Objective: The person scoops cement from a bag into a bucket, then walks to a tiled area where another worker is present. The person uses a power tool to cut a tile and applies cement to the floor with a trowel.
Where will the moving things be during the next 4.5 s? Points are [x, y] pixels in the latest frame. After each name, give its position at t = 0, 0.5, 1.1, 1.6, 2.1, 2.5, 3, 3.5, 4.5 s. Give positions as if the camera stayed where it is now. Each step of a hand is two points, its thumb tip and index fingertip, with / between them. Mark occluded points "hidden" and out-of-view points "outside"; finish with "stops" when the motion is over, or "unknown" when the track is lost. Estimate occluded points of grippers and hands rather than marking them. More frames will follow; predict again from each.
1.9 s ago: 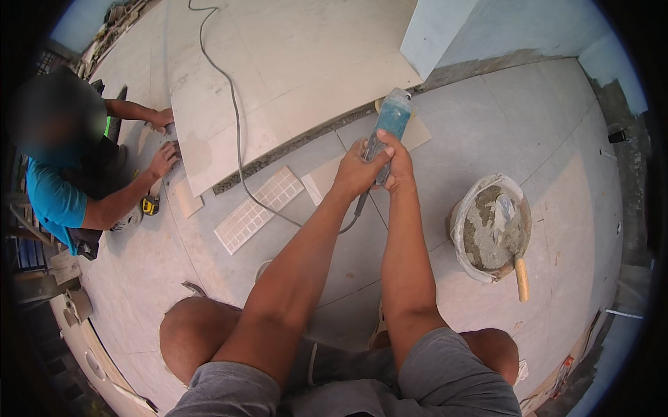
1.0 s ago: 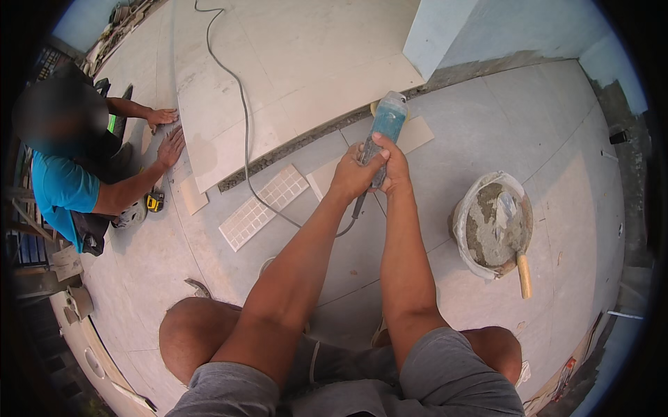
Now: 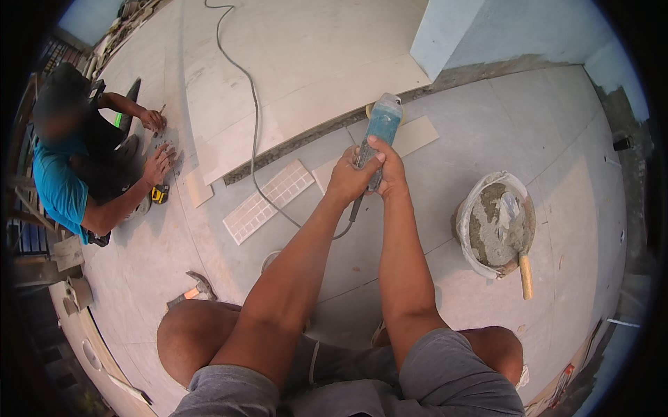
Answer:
teal angle grinder with yellow disc: [380, 134] [373, 138] [363, 144] [354, 149] [350, 154] [387, 153] [409, 133] [384, 112] [288, 42]
left hand: [384, 155]/[360, 152] [379, 159]/[354, 156] [367, 165]/[350, 162] [358, 169]/[344, 167] [356, 173]/[337, 169] [392, 174]/[368, 169] [403, 167]/[370, 167] [383, 157]/[358, 158] [228, 111]/[205, 114]
right hand: [372, 139]/[366, 144] [366, 142]/[360, 148] [355, 148]/[350, 150] [346, 154]/[342, 155] [343, 157]/[339, 158] [379, 153]/[375, 155] [393, 143]/[396, 139] [368, 124]/[374, 119] [301, 67]/[317, 43]

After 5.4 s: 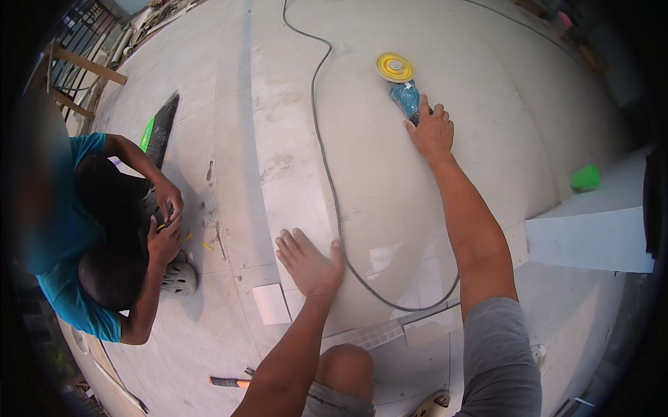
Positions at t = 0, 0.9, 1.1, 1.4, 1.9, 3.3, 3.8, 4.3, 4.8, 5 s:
teal angle grinder with yellow disc: [409, 102] [421, 110] stops
long beige tile strip: [449, 322] [449, 322] [449, 322] [449, 322] [449, 322] [449, 322] [449, 322] [470, 307] [480, 320] [491, 323]
left hand: [331, 245]/[290, 232] [319, 232]/[281, 220] [312, 224]/[276, 211] [319, 256]/[305, 245] [401, 325]/[391, 301] [400, 260]/[408, 255] [425, 269]/[423, 262] [417, 317]/[412, 288] [432, 325]/[429, 312] [443, 317]/[440, 311]
right hand: [409, 125]/[428, 98] [488, 247]/[501, 230] [508, 331]/[519, 312] [521, 377]/[532, 360] [460, 416]/[465, 405] [453, 411]/[457, 403] [459, 406]/[458, 404] [452, 411]/[459, 401] stops

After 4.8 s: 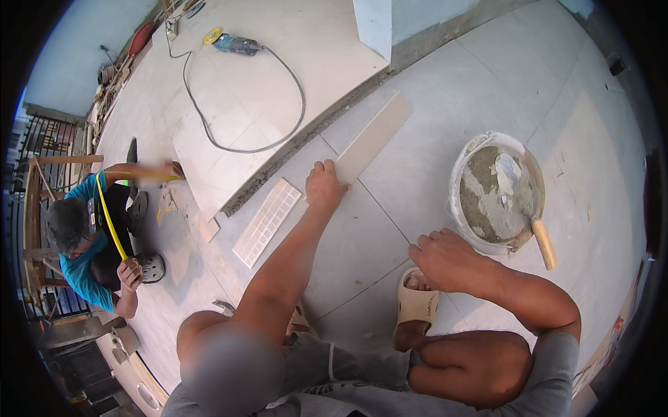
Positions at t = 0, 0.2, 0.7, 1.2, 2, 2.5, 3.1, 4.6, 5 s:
long beige tile strip: [371, 142] [381, 135] [351, 106] [335, 123] [331, 116] [333, 116] [336, 111] [343, 114] [335, 119]
left hand: [349, 186]/[332, 172] [348, 169]/[338, 164] [320, 142]/[311, 141] [297, 164]/[288, 173] [296, 152]/[291, 156] [291, 153]/[285, 158] [286, 153]/[282, 160] [298, 162]/[290, 163] [286, 168]/[279, 170]

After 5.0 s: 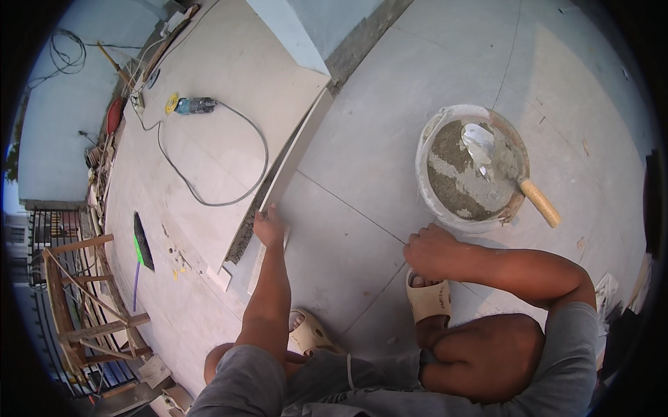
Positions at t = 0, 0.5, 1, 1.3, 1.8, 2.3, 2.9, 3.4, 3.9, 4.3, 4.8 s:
long beige tile strip: [295, 149] [293, 143] [293, 144] [294, 145] [295, 145] [299, 147] [296, 151] [359, 155] [374, 151] [368, 146] [368, 146]
left hand: [269, 208]/[265, 211] [266, 198]/[265, 204] [266, 195]/[265, 205] [268, 193]/[266, 201] [265, 195]/[266, 203] [269, 195]/[267, 200] [270, 202]/[267, 205] [317, 217]/[316, 202] [347, 214]/[346, 200] [318, 181]/[313, 172] [416, 193]/[422, 201]
right hand: [418, 263]/[421, 262] [422, 262]/[423, 260] [425, 259]/[422, 255] [424, 268]/[424, 251] [386, 257]/[389, 244] [317, 116]/[328, 107] [308, 119]/[323, 111] [373, 126]/[386, 122] [334, 102]/[344, 94] [504, 155]/[508, 144] [542, 193]/[545, 176]

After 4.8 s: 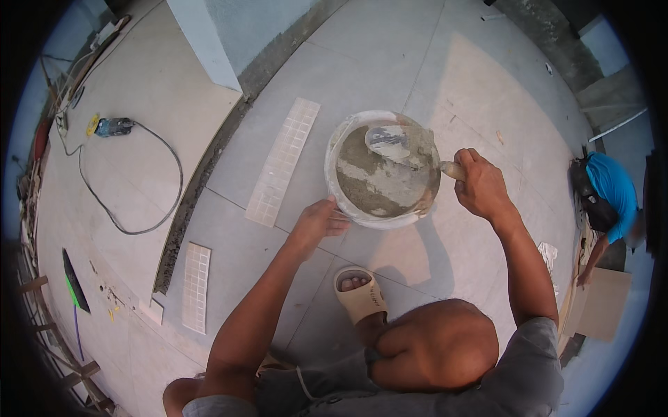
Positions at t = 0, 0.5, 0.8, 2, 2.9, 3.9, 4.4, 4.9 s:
trowel with wooden handle: [426, 160] [426, 191] [418, 198] [451, 200] [433, 191] [455, 211] [316, 170] [258, 161]
white bucket of cement: [383, 169] [375, 163] [375, 164] [373, 165] [373, 164] [367, 166] [367, 160] [367, 160]
left hand: [333, 198]/[341, 206] [304, 154]/[314, 162] [301, 153]/[311, 162] [306, 154]/[317, 165] [303, 155]/[314, 169] [316, 155]/[320, 169] [151, 206]/[142, 207] [149, 217]/[135, 220]
right hand: [461, 183]/[462, 167] [446, 203]/[446, 190] [441, 209]/[439, 202] [466, 205]/[472, 222] [441, 204]/[444, 195] [470, 216]/[468, 232] [334, 186]/[339, 186] [251, 176]/[251, 190]

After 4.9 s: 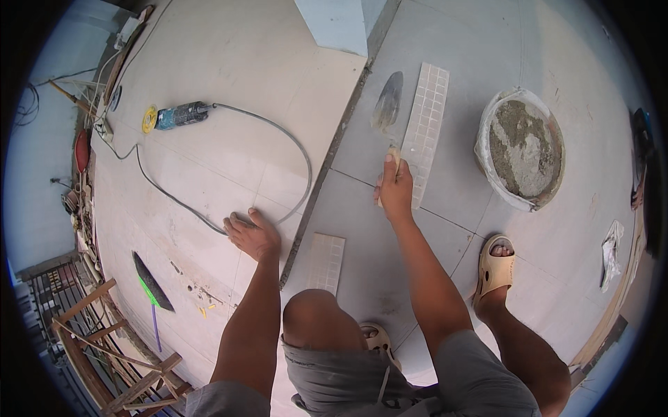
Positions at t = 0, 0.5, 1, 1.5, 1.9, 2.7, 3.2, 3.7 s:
trowel with wooden handle: [390, 136] [396, 108] [362, 125] [358, 129] [364, 125] [374, 126] [380, 129] [370, 135]
right hand: [389, 155]/[385, 169] [384, 135]/[380, 147] [368, 140]/[370, 157] [368, 142]/[369, 157] [368, 143]/[369, 160] [369, 147]/[374, 162] [371, 151]/[374, 162] [377, 150]/[377, 169]

